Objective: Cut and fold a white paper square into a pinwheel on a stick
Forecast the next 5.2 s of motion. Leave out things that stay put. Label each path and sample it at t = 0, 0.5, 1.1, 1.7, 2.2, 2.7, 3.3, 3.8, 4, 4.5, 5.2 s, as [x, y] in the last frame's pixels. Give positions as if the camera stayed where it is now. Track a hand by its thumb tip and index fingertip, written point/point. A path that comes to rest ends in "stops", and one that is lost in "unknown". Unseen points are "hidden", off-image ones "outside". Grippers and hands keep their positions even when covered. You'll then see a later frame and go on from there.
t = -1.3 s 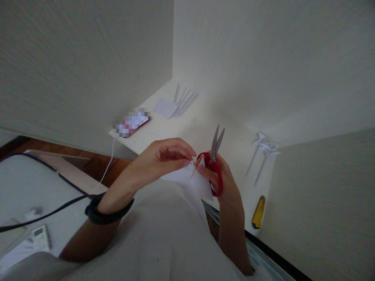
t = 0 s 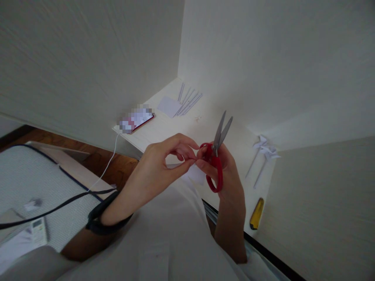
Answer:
red-handled scissors: [215, 150] [222, 154] [231, 155] [233, 158] [246, 156] [210, 172] [208, 176] stops
white paper square with diagonal cuts: [193, 175] [195, 175] [201, 194] [200, 198] [191, 195] [189, 193] [187, 193] [186, 192] [185, 192] [184, 191] [182, 190]
left hand: [194, 159]/[197, 152] [199, 161]/[200, 149] [204, 165]/[204, 158] [204, 168]/[205, 156] [202, 169]/[201, 157] [202, 174]/[198, 155] [199, 170]/[192, 156] [202, 173]/[193, 156] [200, 171]/[192, 156] stops
right hand: [193, 160]/[205, 154] [198, 159]/[214, 153] [204, 164]/[217, 156] [200, 166]/[216, 156] [230, 169]/[230, 157] [193, 181]/[210, 170] [190, 185]/[210, 175] [189, 186]/[211, 176] [189, 185]/[211, 177] [189, 186]/[211, 178] [190, 183]/[211, 176]

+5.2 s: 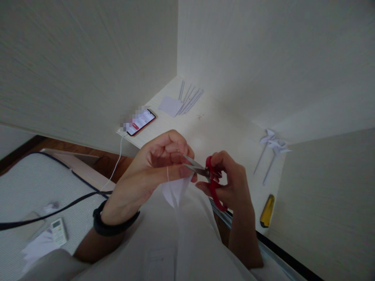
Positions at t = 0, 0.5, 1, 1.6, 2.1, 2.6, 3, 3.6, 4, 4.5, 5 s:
red-handled scissors: [209, 173] [248, 155] [219, 154] [216, 150] [221, 146] [222, 159] [236, 156] [233, 152] [238, 143] [236, 137] [224, 131]
white paper square with diagonal cuts: [178, 193] [191, 185] [198, 176] [197, 177] [193, 172] [194, 170] [210, 164] [206, 165] [198, 165] [192, 152] [181, 141]
left hand: [197, 171]/[185, 157] [198, 154]/[196, 147] [203, 157]/[201, 150] [201, 157]/[200, 152] [193, 149]/[191, 144] [197, 149]/[193, 147] [211, 149]/[208, 143] [216, 154]/[214, 158] [199, 151]/[197, 152] [193, 137]/[191, 137] [184, 121]/[186, 123]
right hand: [191, 184]/[212, 175] [228, 165]/[232, 157] [195, 161]/[212, 153] [194, 163]/[209, 153] [203, 156]/[214, 148] [204, 166]/[217, 156] [218, 161]/[229, 155] [217, 157]/[228, 152] [223, 144]/[229, 146] [221, 138]/[226, 141] [203, 133]/[213, 132]

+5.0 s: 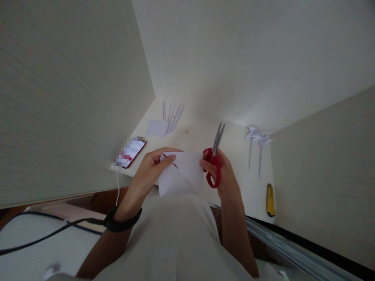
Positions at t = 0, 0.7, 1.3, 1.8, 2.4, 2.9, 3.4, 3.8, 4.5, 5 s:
red-handled scissors: [214, 155] [224, 157] [220, 156] [208, 146] [205, 141] [203, 141] [194, 147] [188, 150] [175, 136] [168, 138]
white paper square with diagonal cuts: [182, 173] [186, 171] [180, 166] [165, 157] [162, 152] [160, 150] [152, 158] [149, 157] [142, 154] [137, 160]
left hand: [179, 155]/[181, 153] [173, 148]/[181, 141] [163, 145]/[172, 138] [140, 157]/[150, 132] [138, 147]/[148, 127] [141, 141]/[149, 126] [151, 137]/[158, 124] [150, 140]/[152, 134] [144, 147]/[153, 142] [138, 151]/[146, 148]
right hand: [199, 161]/[206, 156] [205, 161]/[214, 158] [201, 158]/[209, 159] [188, 148]/[198, 150] [185, 142]/[197, 146] [183, 143]/[197, 144] [174, 149]/[188, 147] [170, 152]/[184, 152] [156, 140]/[169, 136] [152, 144]/[164, 139]

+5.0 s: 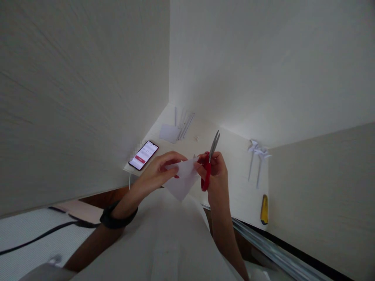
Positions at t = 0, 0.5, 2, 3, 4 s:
red-handled scissors: [209, 160] [194, 163] [191, 149] [234, 154] [261, 184]
white paper square with diagonal cuts: [182, 176] [175, 180] [160, 172] [209, 181] [241, 208]
left hand: [182, 169]/[188, 166] [178, 170]/[180, 169] [164, 159]/[167, 161] [213, 159]/[214, 165] [247, 190]/[245, 195]
right hand: [194, 163]/[205, 160] [182, 166]/[192, 160] [176, 154]/[185, 153] [214, 157]/[225, 154] [246, 190]/[254, 186]

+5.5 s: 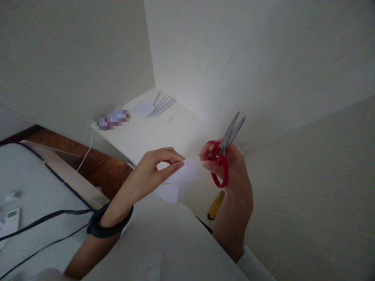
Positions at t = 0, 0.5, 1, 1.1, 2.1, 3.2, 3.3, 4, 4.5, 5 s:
red-handled scissors: [223, 151] [195, 159] [214, 161] [215, 159] [209, 161] [210, 162] stops
white paper square with diagonal cuts: [177, 180] [164, 189] [185, 182] [184, 178] [181, 188] [186, 191] [186, 191] [187, 190] [187, 189] [185, 186]
left hand: [184, 163]/[185, 169] [172, 169]/[172, 175] [197, 163]/[194, 163] [197, 163]/[195, 163] [193, 167]/[191, 169] [194, 169]/[194, 169] [195, 168]/[194, 169] [194, 171]/[190, 171] stops
right hand: [201, 164]/[214, 153] [174, 173]/[186, 158] [195, 166]/[207, 160] [196, 163]/[207, 159] [191, 166]/[200, 162] [191, 167]/[202, 163] [192, 166]/[203, 163] [194, 165]/[204, 162] [190, 170]/[205, 163] [190, 170]/[205, 163]

